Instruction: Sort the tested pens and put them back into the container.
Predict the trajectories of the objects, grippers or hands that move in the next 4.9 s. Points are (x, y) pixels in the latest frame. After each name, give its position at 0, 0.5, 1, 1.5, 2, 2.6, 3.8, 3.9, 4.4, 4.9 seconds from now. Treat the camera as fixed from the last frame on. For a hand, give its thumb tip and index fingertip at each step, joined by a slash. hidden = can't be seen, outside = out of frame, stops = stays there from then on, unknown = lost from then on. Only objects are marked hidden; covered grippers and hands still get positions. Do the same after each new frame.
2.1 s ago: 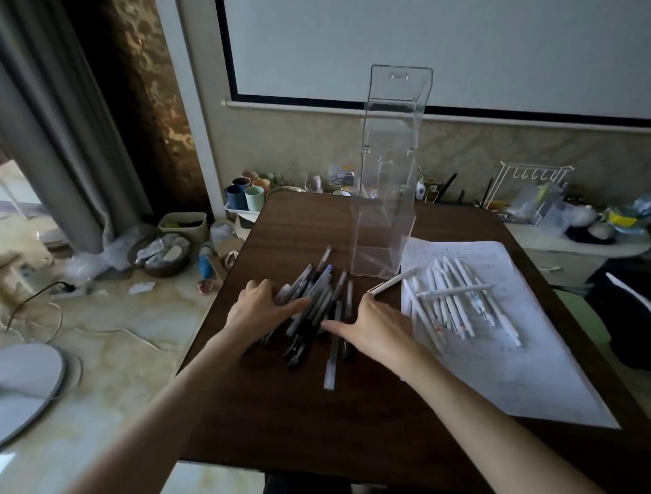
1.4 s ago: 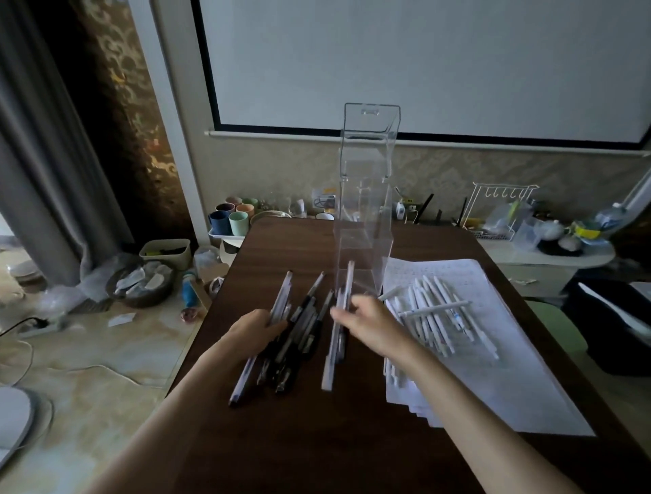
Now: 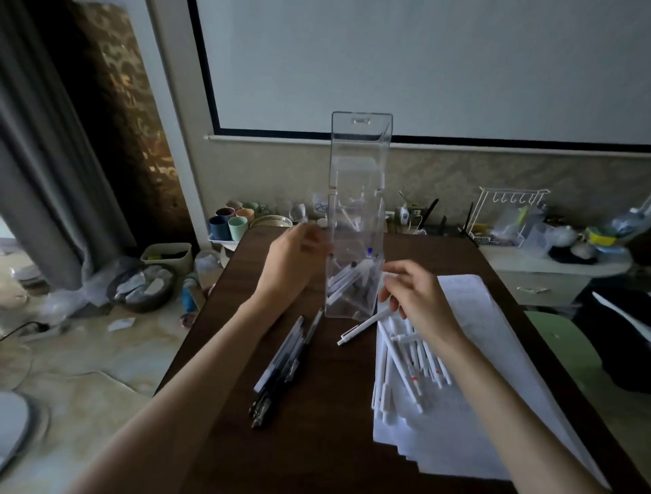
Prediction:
clear pen with black grip: (288, 306) (282, 306) (274, 315) (344, 178) hidden hidden hidden hidden hidden hidden
bunch of black gel pens: (285, 372) (284, 369) (300, 361) (410, 179) hidden hidden hidden hidden hidden hidden
translucent capped pen: (279, 354) (279, 354) (279, 354) (279, 354) (279, 354) (267, 294) hidden hidden hidden hidden
clear pen with black grip: hidden hidden (284, 395) (284, 395) (284, 395) (306, 352) hidden hidden hidden hidden
left hand: (323, 250)/(320, 231) (280, 324)/(263, 320) (261, 331)/(261, 339) (344, 216)/(344, 218) (299, 306)/(284, 306) (269, 304)/(266, 311) (359, 287)/(332, 248) (357, 287)/(330, 245) (357, 287)/(331, 249) (350, 295)/(330, 256)
right hand: (383, 276)/(377, 272) (281, 335)/(310, 341) (293, 348)/(300, 353) (405, 173)/(401, 184) (369, 276)/(369, 273) (303, 330)/(313, 344) (370, 252)/(372, 243) (376, 244)/(376, 238) (382, 194)/(377, 202) (406, 135)/(390, 164)

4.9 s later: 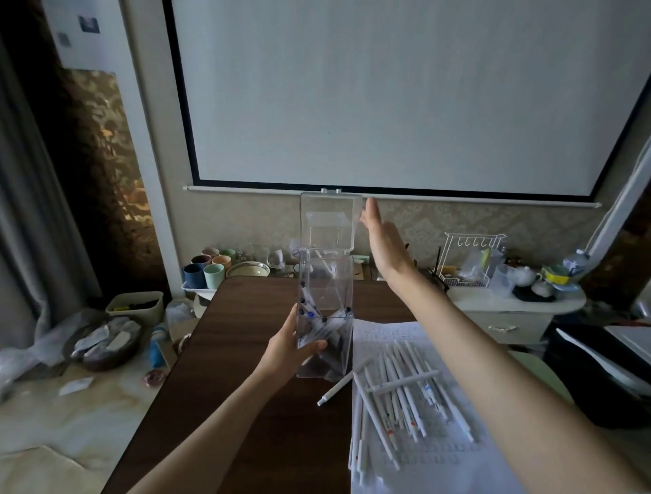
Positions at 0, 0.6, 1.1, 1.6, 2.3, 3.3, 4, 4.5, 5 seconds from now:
clear lidded box for dark pens: (327, 306) (325, 311) (263, 292) (252, 265) stops
clear lidded box for white pens: hidden (315, 247) (315, 247) (315, 247) (315, 247) (296, 332) stops
few white pens: hidden hidden hidden hidden hidden hidden hidden (361, 410) (358, 395)
bunch of white pens with colored bands: hidden hidden hidden hidden hidden hidden hidden (436, 388) (414, 370)
left hand: (325, 346)/(305, 306) (323, 344)/(310, 310) (266, 337)/(247, 300) (260, 302)/(240, 273) (251, 338)/(232, 320) (305, 367)/(254, 296) (304, 362)/(263, 298) (308, 370)/(244, 317) (362, 382)/(353, 372)
right hand: (368, 201)/(357, 222) (325, 340)/(346, 301) (274, 317)/(290, 292) (262, 289)/(276, 271) (316, 273)/(356, 247) (298, 359)/(326, 310) (299, 249)/(328, 213) (414, 335)/(414, 338) (403, 359)/(419, 376)

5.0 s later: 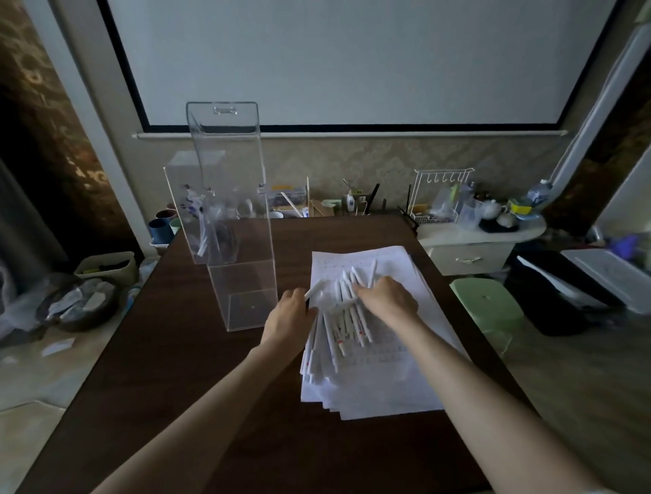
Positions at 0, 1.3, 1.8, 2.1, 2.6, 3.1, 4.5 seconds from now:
few white pens: (313, 316) (290, 239) (235, 268) (240, 284) (240, 284) hidden hidden
bunch of white pens with colored bands: (366, 290) (370, 250) (301, 217) (285, 188) (250, 262) hidden hidden
bunch of white click pens: hidden (300, 346) (300, 346) (300, 346) (300, 346) (321, 325) (237, 248)
bunch of white pens: hidden hidden hidden hidden (349, 310) (383, 298) (319, 236)
left hand: (315, 303)/(308, 296) (299, 226)/(293, 241) (237, 230)/(228, 218) (247, 284)/(193, 233) (247, 295)/(206, 259) (346, 329)/(305, 316) (230, 212)/(224, 210)
right hand: (356, 281)/(371, 296) (351, 249)/(351, 272) (282, 214)/(284, 237) (266, 185)/(268, 211) (314, 248)/(320, 267) (355, 291)/(387, 294) (314, 228)/(316, 248)

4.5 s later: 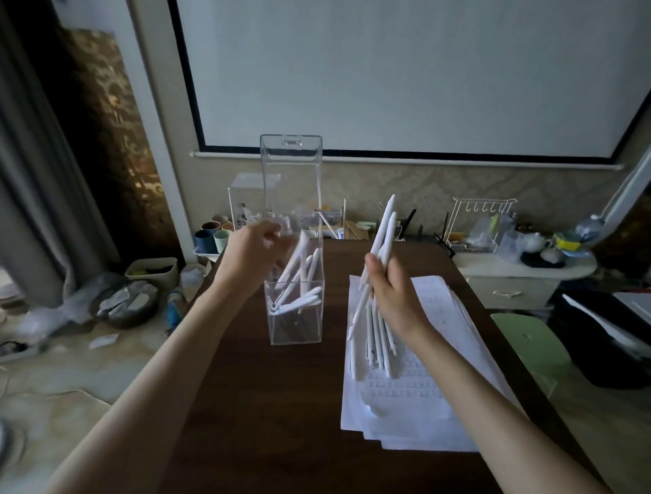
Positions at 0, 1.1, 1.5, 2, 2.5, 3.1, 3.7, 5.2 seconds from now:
few white pens: (361, 341) (361, 341) (361, 341) (371, 340) (365, 344) (280, 219) hidden hidden
pair of white pens with colored bands: hidden (397, 328) (397, 328) (398, 329) (395, 341) (352, 226) hidden hidden
left hand: (290, 233)/(284, 231) (309, 313)/(305, 313) (371, 335)/(349, 339) (386, 339)/(363, 339) (375, 345)/(363, 352) (294, 221)/(295, 230) (292, 299)/(290, 300) (301, 314)/(270, 267)
right hand: (367, 254)/(368, 274) (397, 278)/(400, 286) (373, 320)/(397, 336) (385, 332)/(389, 332) (391, 338)/(391, 336) (336, 233)/(342, 241) (365, 289)/(375, 302) (348, 170)/(332, 195)

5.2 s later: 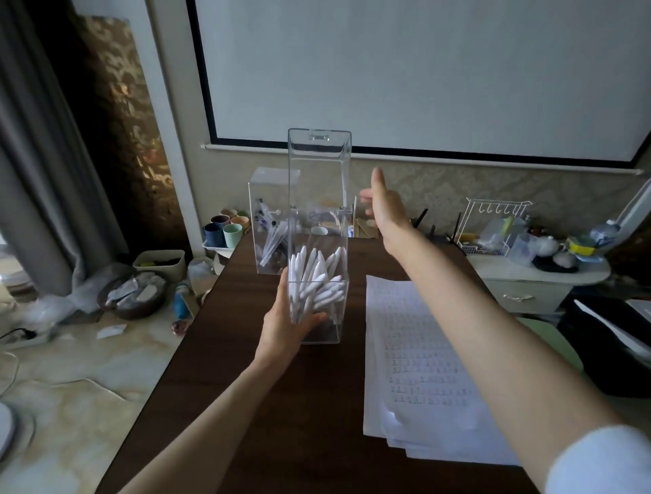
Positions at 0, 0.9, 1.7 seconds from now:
clear lidded box for white pens: (317, 273) (320, 276) (323, 230)
left hand: (322, 315)/(290, 265) (322, 317)/(290, 266) (284, 243)/(260, 220)
right hand: (376, 168)/(356, 194) (331, 290)/(355, 248) (314, 250)/(336, 234)

